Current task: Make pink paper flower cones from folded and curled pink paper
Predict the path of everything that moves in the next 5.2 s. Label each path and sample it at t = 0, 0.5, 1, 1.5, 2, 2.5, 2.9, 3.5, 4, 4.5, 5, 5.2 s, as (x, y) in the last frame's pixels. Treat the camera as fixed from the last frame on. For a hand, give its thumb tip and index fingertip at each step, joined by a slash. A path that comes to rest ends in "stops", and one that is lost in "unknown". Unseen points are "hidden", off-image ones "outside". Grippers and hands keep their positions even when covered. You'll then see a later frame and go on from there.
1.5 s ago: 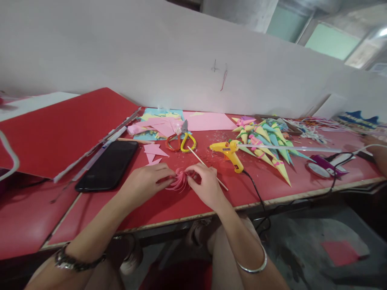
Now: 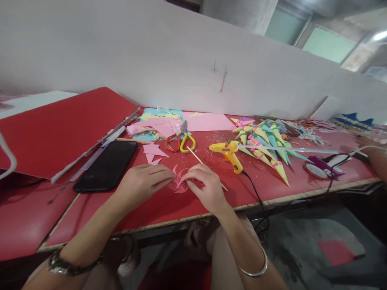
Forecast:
pink curled paper flower: (180, 180) (179, 177) (183, 174) (184, 174) (184, 172) (183, 172) (184, 174) (185, 174) (184, 173) stops
left hand: (171, 178)/(172, 180) (175, 179)/(176, 172) (169, 177)/(175, 178) (179, 184)/(178, 170) (180, 182)/(179, 163) (178, 175)/(178, 164) (178, 176)/(171, 170) (179, 177)/(176, 174) stops
right hand: (187, 179)/(181, 183) (191, 176)/(186, 178) (194, 176)/(187, 178) (195, 172)/(190, 176) (195, 173)/(193, 175) (192, 175)/(191, 172) (193, 172)/(192, 171) (193, 171)/(193, 171) (192, 175)/(187, 171) (192, 175)/(184, 173) stops

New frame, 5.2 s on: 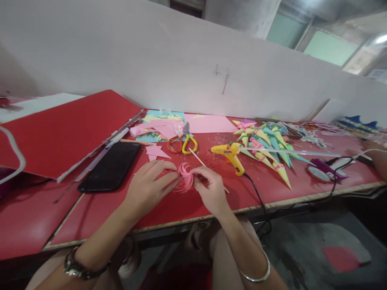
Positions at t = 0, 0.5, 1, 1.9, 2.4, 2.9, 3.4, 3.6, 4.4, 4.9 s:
pink curled paper flower: (185, 177) (185, 178) (185, 174) (181, 174) (179, 181) (179, 183) (175, 189) (175, 186) (173, 190) (175, 190)
left hand: (179, 178)/(177, 178) (178, 177)/(177, 179) (186, 188)/(180, 169) (179, 180)/(184, 165) (174, 184)/(186, 170) (176, 191)/(191, 173) (185, 194)/(190, 177) (186, 192)/(187, 181) (190, 197)/(181, 190) (181, 194)/(185, 173)
right hand: (194, 177)/(185, 176) (194, 178)/(187, 177) (196, 176)/(195, 176) (189, 180)/(191, 174) (181, 193)/(181, 170) (178, 194)/(184, 174) (176, 198)/(184, 193) (176, 197)/(185, 192) (173, 201)/(180, 184) (171, 203)/(171, 180)

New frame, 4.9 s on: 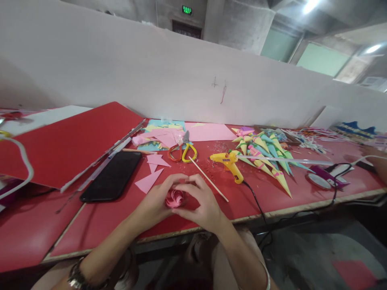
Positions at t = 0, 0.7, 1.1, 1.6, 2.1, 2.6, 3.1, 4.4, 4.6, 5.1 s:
pink curled paper flower: (175, 199) (177, 199) (182, 194) (179, 199) (176, 195) (168, 196) (173, 199) (177, 197) stops
left hand: (181, 202)/(185, 181) (176, 205)/(188, 179) (179, 200)/(186, 175) (179, 203)/(188, 177) (182, 198)/(184, 180) (183, 190)/(175, 195) (183, 195)/(177, 201) (188, 201)/(187, 199) (187, 203)/(189, 200) (187, 205)/(192, 182)
right hand: (171, 212)/(171, 189) (170, 212)/(172, 193) (177, 200)/(179, 191) (174, 207)/(172, 193) (175, 208)/(177, 185) (189, 198)/(188, 187) (179, 210)/(181, 188) (180, 205)/(179, 195) (185, 203)/(179, 194) (187, 198)/(181, 192)

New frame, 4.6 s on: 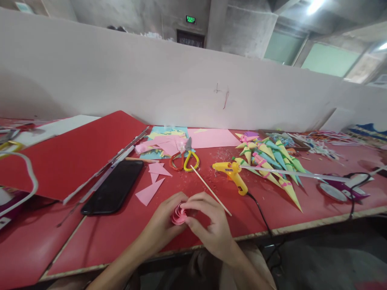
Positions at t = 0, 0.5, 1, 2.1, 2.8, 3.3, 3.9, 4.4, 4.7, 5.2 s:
pink curled paper flower: (179, 214) (180, 211) (183, 201) (187, 199) (189, 202) (187, 203) (185, 207) (185, 212) stops
left hand: (188, 218)/(190, 215) (189, 220)/(194, 195) (187, 208)/(190, 187) (184, 200)/(185, 204) (184, 202)/(187, 201) (181, 202)/(186, 204) (183, 208)/(185, 212) (184, 210)/(183, 216) (183, 206)/(182, 215) (185, 210)/(182, 215)
right hand: (185, 220)/(179, 211) (188, 214)/(182, 208) (195, 203)/(188, 199) (200, 199)/(193, 195) (199, 199)/(192, 198) (196, 202)/(189, 204) (193, 203)/(186, 207) (193, 206)/(186, 211) (194, 206)/(188, 212) (190, 209)/(183, 212)

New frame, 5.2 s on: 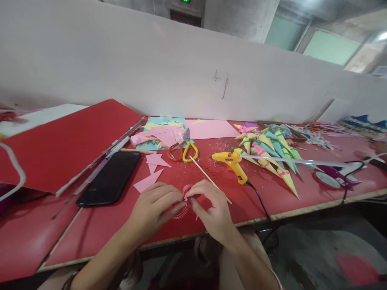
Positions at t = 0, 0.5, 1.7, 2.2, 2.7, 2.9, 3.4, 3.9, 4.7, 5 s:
pink curled paper flower: (183, 202) (183, 211) (185, 219) (185, 222) (185, 222) (185, 222) (188, 199) (188, 194) (184, 195) (177, 204)
left hand: (185, 199)/(182, 204) (182, 204)/(184, 213) (184, 207)/(183, 217) (183, 207)/(185, 218) (183, 206)/(186, 217) (183, 206)/(186, 217) (181, 202)/(182, 204) (179, 199)/(182, 206) (184, 211)/(190, 181) (183, 205)/(191, 181)
right hand: (190, 198)/(183, 201) (190, 202)/(183, 208) (190, 202)/(185, 210) (189, 204)/(185, 210) (190, 203)/(186, 212) (189, 204)/(185, 212) (193, 199)/(187, 201) (194, 197)/(184, 203) (194, 198)/(189, 201) (187, 205)/(178, 208)

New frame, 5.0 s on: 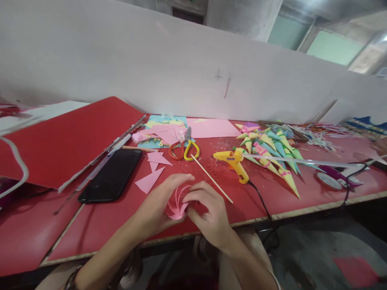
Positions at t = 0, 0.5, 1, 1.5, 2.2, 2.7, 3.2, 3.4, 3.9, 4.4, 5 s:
pink curled paper flower: (178, 202) (176, 198) (179, 193) (180, 197) (180, 195) (182, 200) (187, 192) (194, 184) (188, 185) (181, 193) (185, 193)
left hand: (184, 203)/(192, 179) (185, 201)/(186, 188) (185, 198)/(184, 184) (187, 201)/(186, 195) (181, 201)/(187, 180) (177, 205)/(185, 171) (184, 203)/(186, 168) (185, 200)/(185, 166) (181, 198)/(190, 174) (174, 202)/(183, 188) (182, 201)/(186, 188)
right hand: (189, 202)/(180, 206) (175, 216)/(178, 191) (172, 214)/(175, 184) (177, 210)/(178, 181) (176, 206)/(176, 189) (175, 208)/(173, 197) (187, 198)/(188, 181) (193, 189)/(198, 171) (185, 193)/(188, 173) (180, 203)/(180, 179) (182, 199)/(181, 181)

